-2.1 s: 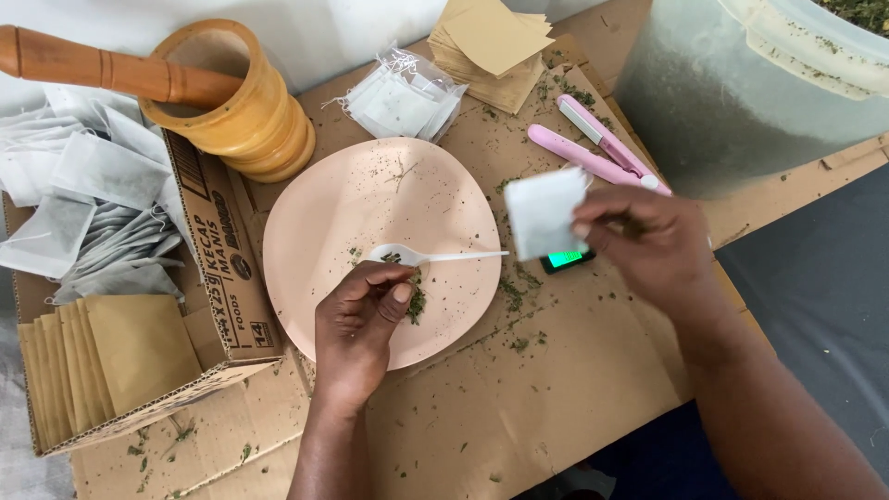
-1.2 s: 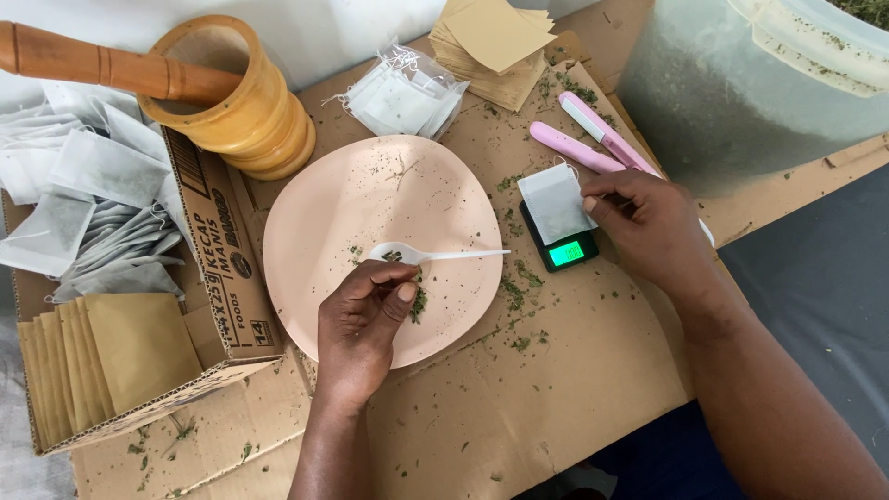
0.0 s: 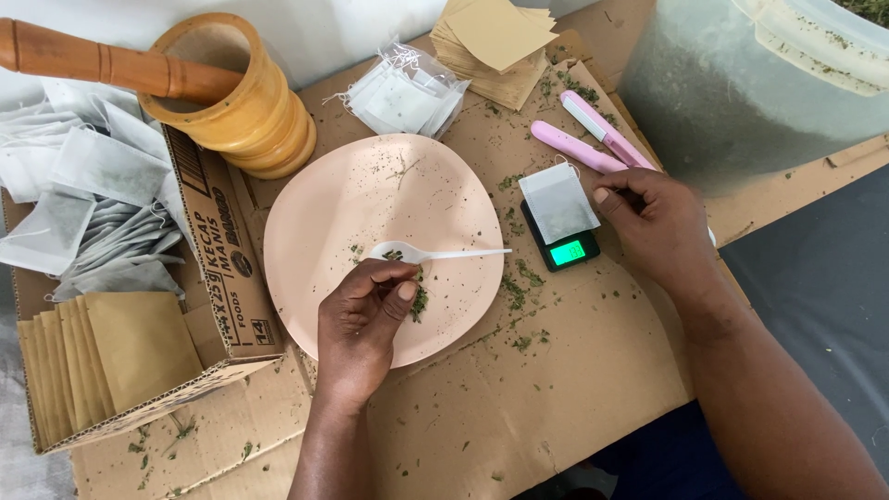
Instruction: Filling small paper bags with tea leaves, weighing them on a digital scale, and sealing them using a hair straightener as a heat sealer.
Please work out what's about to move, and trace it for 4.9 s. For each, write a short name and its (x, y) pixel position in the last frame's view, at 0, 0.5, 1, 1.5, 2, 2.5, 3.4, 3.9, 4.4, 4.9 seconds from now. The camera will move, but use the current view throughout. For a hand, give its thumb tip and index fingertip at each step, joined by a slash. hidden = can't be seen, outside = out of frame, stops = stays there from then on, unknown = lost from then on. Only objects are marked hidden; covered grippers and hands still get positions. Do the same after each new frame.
white filled tea bag: (558, 203) (558, 203) (558, 203) (558, 203) (558, 203) (563, 191) (395, 265) (367, 257) (398, 273) (404, 285)
pink hair straightener: (606, 150) (606, 150) (606, 150) (606, 150) (606, 150) (606, 150) (606, 150) (593, 155) (489, 230) (453, 272)
left hand: (407, 284)/(413, 271) (407, 284)/(414, 271) (408, 284)/(413, 272) (408, 284)/(412, 272) (410, 287)/(414, 275) (413, 288)/(418, 273) (401, 282)/(403, 266) (362, 271)/(371, 253) (392, 281)/(401, 283) (412, 291)/(419, 274)
right hand: (605, 191)/(593, 188) (606, 191)/(594, 190) (605, 191)/(593, 188) (605, 190)/(592, 191) (593, 195)/(583, 182) (603, 187)/(595, 164) (563, 200)/(562, 169) (615, 190)/(615, 145) (505, 268)/(494, 204) (478, 294)/(471, 232)

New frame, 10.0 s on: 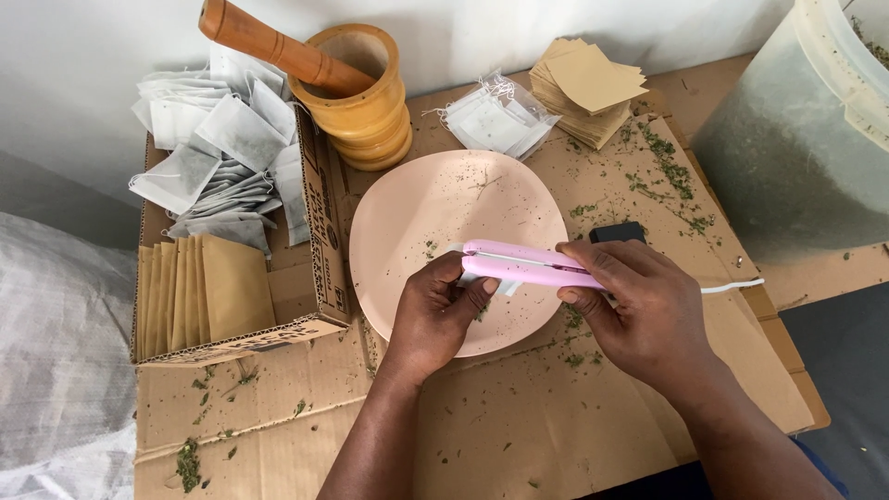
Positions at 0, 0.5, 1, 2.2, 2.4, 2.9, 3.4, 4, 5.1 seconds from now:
left hand: (496, 280)/(503, 265) (496, 280)/(501, 269) (496, 281)/(501, 268) (498, 283)/(502, 269) (496, 280)/(502, 270) (496, 280)/(502, 270) (496, 281)/(504, 271) (497, 280)/(504, 271) (492, 278)/(495, 288)

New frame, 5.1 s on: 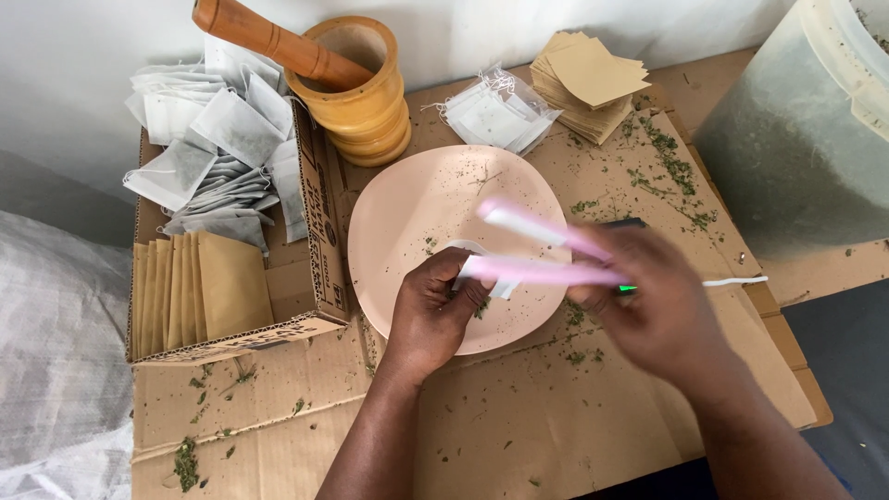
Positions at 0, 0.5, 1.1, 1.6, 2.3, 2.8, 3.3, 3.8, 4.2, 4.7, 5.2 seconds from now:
white filled tea bag: (488, 276) (479, 264) (492, 270) (513, 287) (481, 282) (435, 365) (426, 355) (416, 357) stops
pink hair straightener: (560, 254) (665, 187) (668, 205) stops
brown paper sachet: (597, 71) (597, 71) (597, 71) (597, 71) (597, 71) (597, 71) (597, 71) (599, 70) (594, 65) (597, 60) (580, 252)
left hand: (493, 274)/(495, 285) (476, 264)/(481, 260) (488, 269)/(488, 278) (512, 279)/(517, 275) (471, 275)/(473, 266) (419, 350)/(421, 338) (407, 346)/(393, 322) (399, 353)/(386, 326) (395, 351)/(386, 327) (391, 356)/(385, 333) (395, 384)/(385, 361)
right hand: (572, 287)/(569, 234) (677, 215)/(693, 180) (604, 250)/(604, 222) (538, 291)/(538, 291) (539, 291)/(535, 283) (559, 284)/(547, 271) (599, 258)/(590, 246) (632, 97)/(610, 80) (640, 107)/(601, 89) (652, 80)/(618, 68) (591, 237)/(585, 241)

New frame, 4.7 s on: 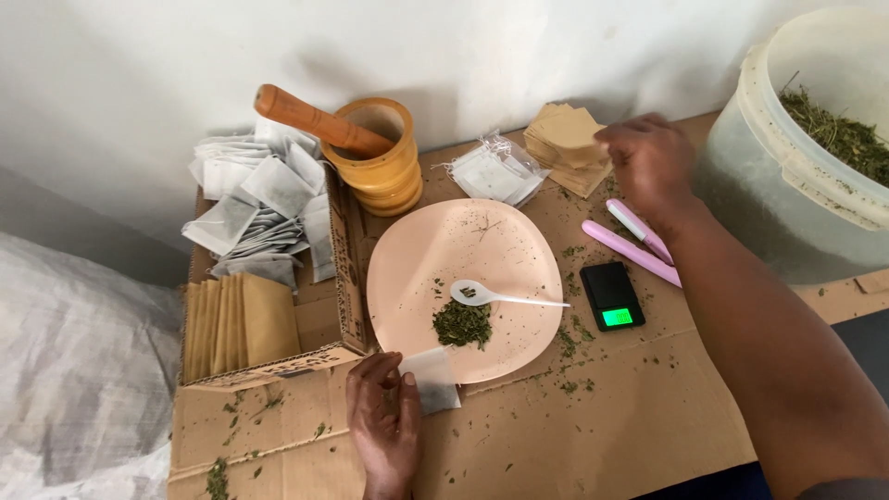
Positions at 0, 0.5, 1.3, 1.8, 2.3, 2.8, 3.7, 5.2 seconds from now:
brown paper sachet: (576, 131) (554, 286) (454, 440) (457, 441) (466, 446) (465, 441) (457, 435) (465, 413)
left hand: (405, 378)/(400, 357) (410, 397)/(403, 377) (469, 440)/(454, 406) (470, 438)/(460, 410) (471, 433)/(456, 401) (469, 426)/(455, 393) (453, 417)/(444, 383) (468, 412)/(458, 397)
right hand: (624, 146)/(595, 136) (565, 275)/(560, 278) (477, 439)/(485, 424) (483, 446)/(482, 430) (489, 433)/(478, 426) (502, 425)/(478, 416) (483, 429)/(469, 413) (477, 406)/(478, 403)

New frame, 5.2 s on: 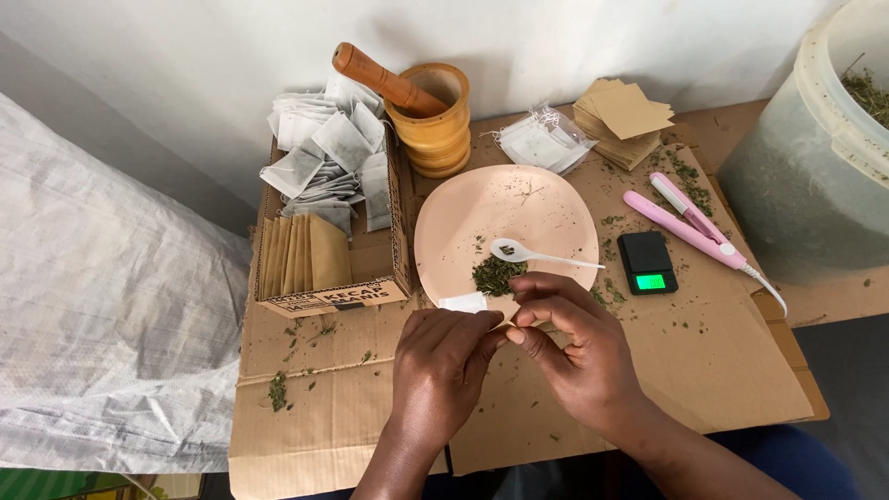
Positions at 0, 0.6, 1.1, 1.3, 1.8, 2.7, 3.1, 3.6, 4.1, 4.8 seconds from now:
brown paper sachet: (504, 328) (504, 324) (500, 329) (501, 335) (489, 333) (493, 351) (494, 367) (486, 341) (493, 351) (493, 375)
left hand: (505, 332)/(498, 317) (500, 331)/(490, 314) (469, 331)/(467, 321) (467, 331)/(466, 322) (451, 339)/(440, 324) (442, 404)/(445, 300) (495, 406)/(510, 311) (483, 387)/(494, 295) (486, 397)/(500, 304) (495, 404)/(517, 333)
right hand: (514, 328)/(516, 324) (519, 327)/(519, 322) (510, 348)/(517, 360) (512, 350)/(504, 352) (520, 352)/(504, 348) (530, 345)/(551, 353) (502, 359)/(554, 371) (524, 355)/(513, 350) (518, 373)/(529, 379) (534, 381)/(518, 398)

